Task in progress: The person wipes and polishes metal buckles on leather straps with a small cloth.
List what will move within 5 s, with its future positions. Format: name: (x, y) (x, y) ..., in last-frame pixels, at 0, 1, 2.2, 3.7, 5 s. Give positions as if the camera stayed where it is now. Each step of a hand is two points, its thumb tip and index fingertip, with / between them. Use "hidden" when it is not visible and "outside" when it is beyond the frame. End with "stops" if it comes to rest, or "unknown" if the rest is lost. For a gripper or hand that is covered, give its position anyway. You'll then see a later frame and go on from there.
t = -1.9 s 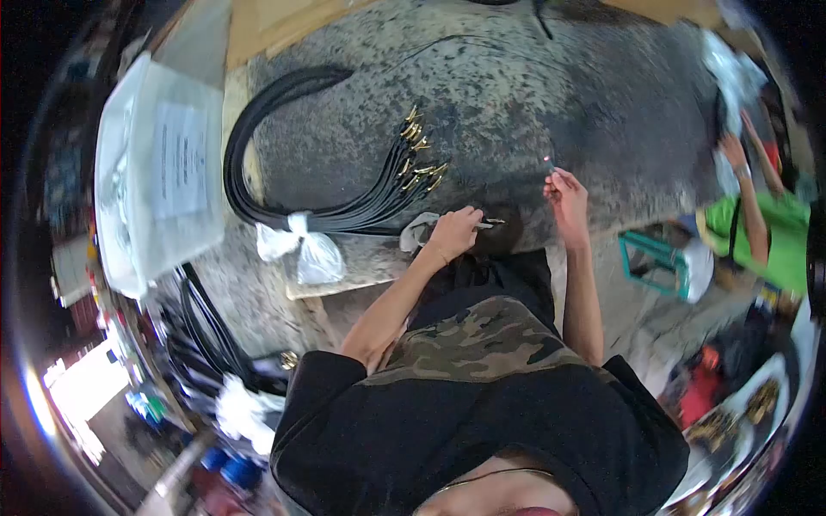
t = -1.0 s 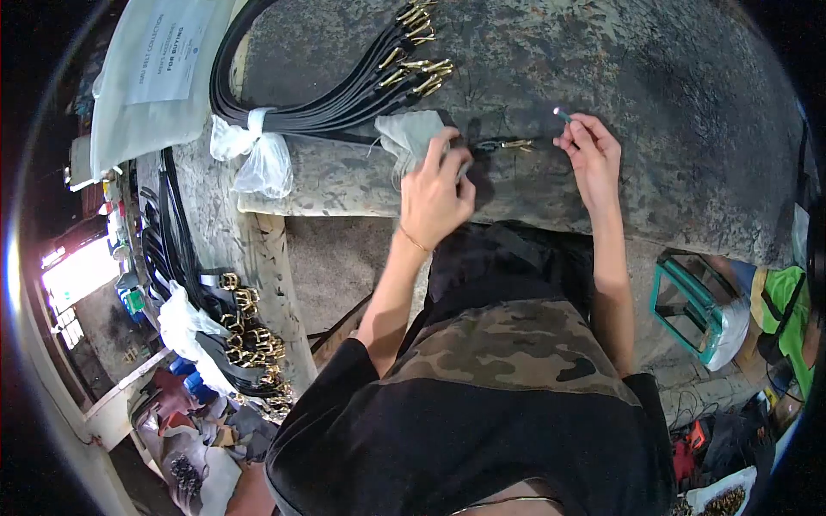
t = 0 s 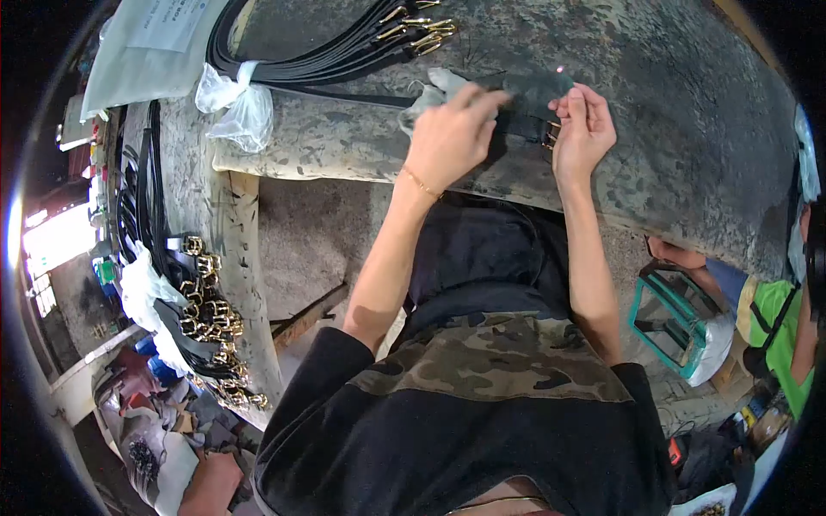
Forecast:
small gray cloth: (432, 95) (446, 98) (492, 122) (454, 116) (481, 108)
small green lighter: (565, 81) (529, 115) (556, 106) (541, 115) (577, 126)
black belt with gold buckle: (391, 101) (398, 107) (414, 111) (394, 108) (414, 107)
left hand: (486, 115)/(492, 105) (504, 110)/(506, 103) (498, 156)/(506, 143) (464, 130)/(455, 128) (531, 156)/(542, 145)
right hand: (571, 91)/(567, 84) (540, 116)/(542, 110) (568, 107)/(565, 105) (552, 112)/(550, 110) (591, 127)/(585, 124)

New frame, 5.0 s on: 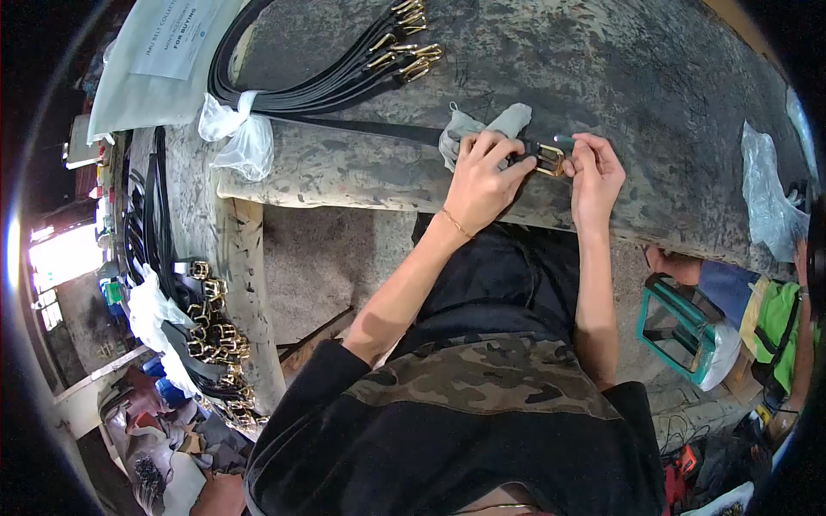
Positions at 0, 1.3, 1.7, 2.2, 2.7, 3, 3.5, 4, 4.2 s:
small gray cloth: (475, 129) (482, 129) (485, 127) (493, 128) (448, 148) stops
small green lighter: (565, 141) (536, 161) (536, 163) (566, 143) (558, 138) (545, 146) stops
left hand: (522, 174)/(531, 162) (512, 163)/(513, 155) (513, 162)/(512, 155) (508, 163)/(516, 154) (507, 165)/(510, 150) (507, 172)/(514, 159) unknown
right hand: (579, 140)/(574, 138) (547, 160)/(550, 155) (547, 159)/(549, 155) (580, 142)/(574, 140) (571, 139)/(567, 137) (557, 144)/(557, 142) stops

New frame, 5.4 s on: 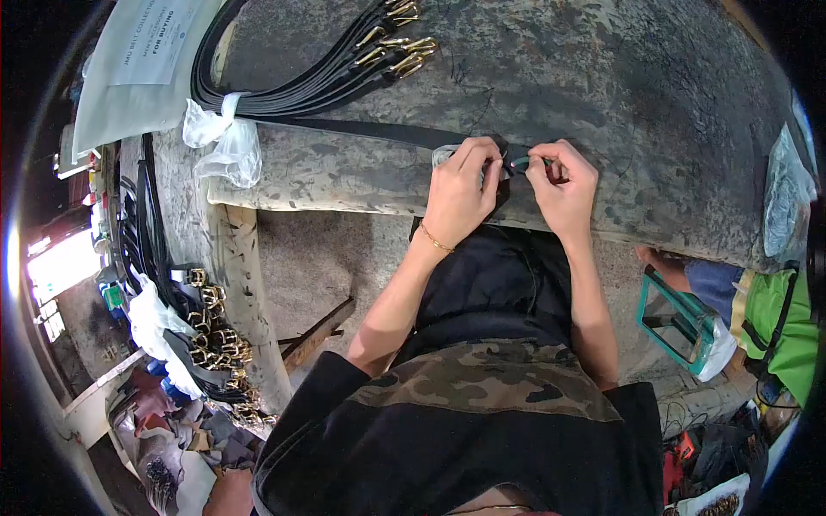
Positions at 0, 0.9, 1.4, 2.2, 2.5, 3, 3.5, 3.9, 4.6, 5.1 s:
small gray cloth: hidden (484, 151) (446, 199) (446, 143) (444, 143) (441, 143) (440, 144) (456, 144) (514, 131) (515, 131)
small green lighter: (520, 163) (561, 140) (578, 134) (575, 103) (565, 113) (529, 133) (529, 134) (589, 118) (555, 119) (552, 120)
black belt with gold buckle: (400, 133) (396, 132) (406, 136) (403, 112) (407, 112) (403, 110) (401, 110) (407, 112) stops
right hand: (533, 159)/(536, 155) (576, 141)/(570, 138) (592, 135)/(585, 130) (587, 108)/(578, 101) (584, 118)/(575, 111) (540, 135)/(543, 128) (542, 132)/(543, 129) (602, 121)/(596, 113) (565, 122)/(567, 119) (564, 121)/(567, 117)

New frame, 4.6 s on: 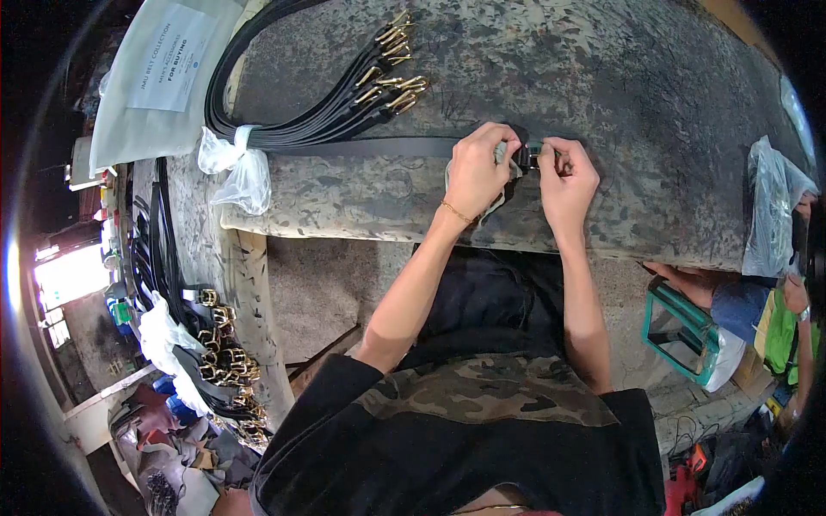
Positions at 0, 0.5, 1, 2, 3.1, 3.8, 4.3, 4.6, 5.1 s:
small gray cloth: (498, 160) (499, 160) (496, 174) (452, 171) (489, 159) (511, 134) (520, 135) (516, 148) (519, 145)
small green lighter: (536, 146) (533, 147) (537, 150) (546, 149) (514, 146) (556, 117) (565, 105) (568, 104) (580, 108)
left hand: (513, 144)/(510, 139) (514, 146)/(510, 142) (514, 170)/(512, 141) (507, 161)/(509, 149) (496, 153)/(490, 143) (507, 165)/(510, 136) (524, 173)/(526, 150) (514, 190)/(519, 172) (526, 186)/(536, 157)
right hand: (545, 148)/(547, 144) (544, 147)/(546, 143) (543, 156)/(546, 153) (558, 145)/(555, 145) (522, 141)/(525, 135) (569, 125)/(562, 115) (579, 123)/(571, 107) (583, 122)/(576, 105) (583, 128)/(581, 113)

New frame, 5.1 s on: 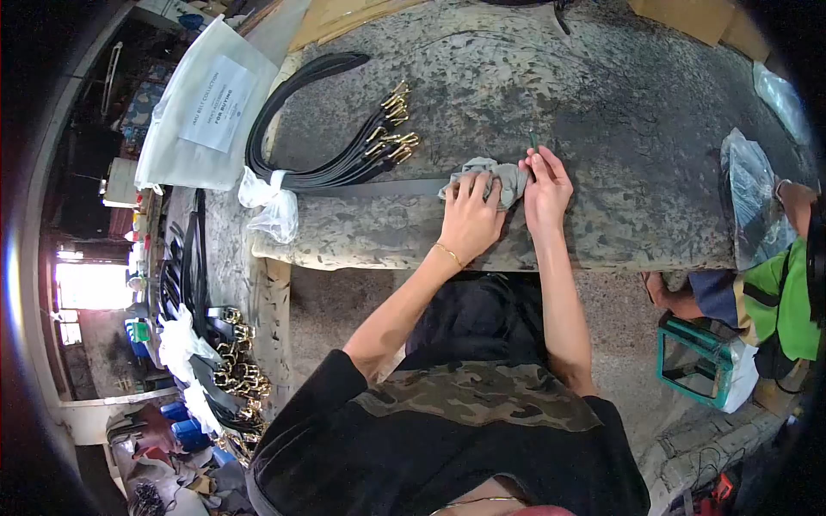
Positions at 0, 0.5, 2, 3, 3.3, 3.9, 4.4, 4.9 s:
small gray cloth: (490, 181) (495, 187) (636, 281) (461, 250) (462, 254) (397, 210) stops
small green lighter: (533, 142) (620, 247) (703, 293) (589, 199) (583, 198) (586, 200) (604, 199) (494, 148)
black belt with gold buckle: (407, 188) (403, 187) (422, 191) (400, 187) (397, 198) (378, 201) stops
black belt with gold buckle: hidden hidden hidden hidden hidden (340, 178) (357, 179) (403, 186)
left hand: (494, 210)/(498, 185) (489, 213)/(492, 195) (616, 315)/(637, 313) (481, 194)/(480, 178) (476, 201)/(475, 186) (384, 169)/(376, 157) (413, 162)/(405, 161) (462, 186)/(457, 176)
right hand: (536, 157)/(537, 146) (624, 263)/(626, 258) (699, 305)/(704, 295) (595, 210)/(597, 196) (590, 210)/(590, 195) (589, 208)/(587, 194) (604, 212)/(605, 200) (502, 158)/(501, 150)

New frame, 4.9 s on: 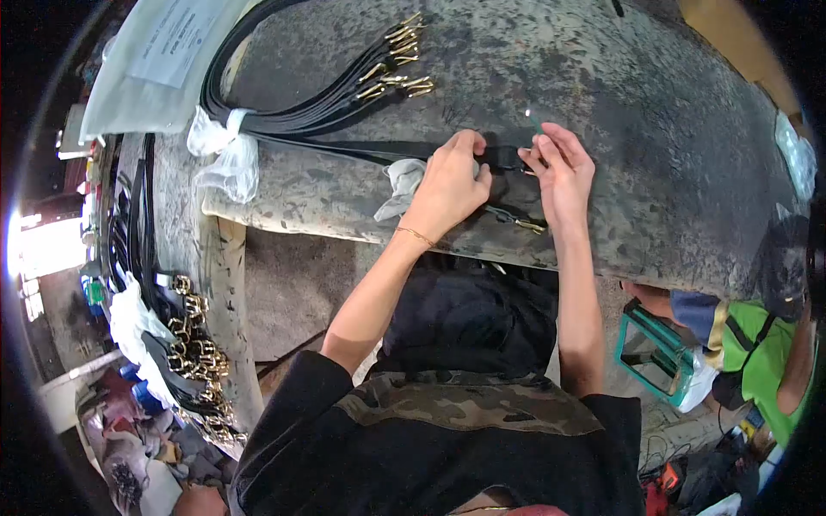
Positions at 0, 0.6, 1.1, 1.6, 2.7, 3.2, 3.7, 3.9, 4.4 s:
small green lighter: (534, 123) (548, 127) (535, 121) (542, 121) (534, 128) (508, 147) (525, 137) stops
black belt with gold buckle: (407, 147) (393, 145) stops
left hand: (487, 160)/(482, 147) (500, 159)/(498, 147) (479, 146)/(484, 136) (489, 150)/(493, 143) (489, 147)/(488, 143) (483, 143)/(479, 142) (478, 136)/(474, 134) (482, 142)/(481, 141) (492, 149)/(489, 144)
right hand: (544, 138)/(542, 127) (553, 143)/(552, 132) (544, 135)/(540, 125) (547, 134)/(545, 123) (543, 138)/(540, 129) (522, 151)/(523, 149) (537, 141)/(533, 137) stops

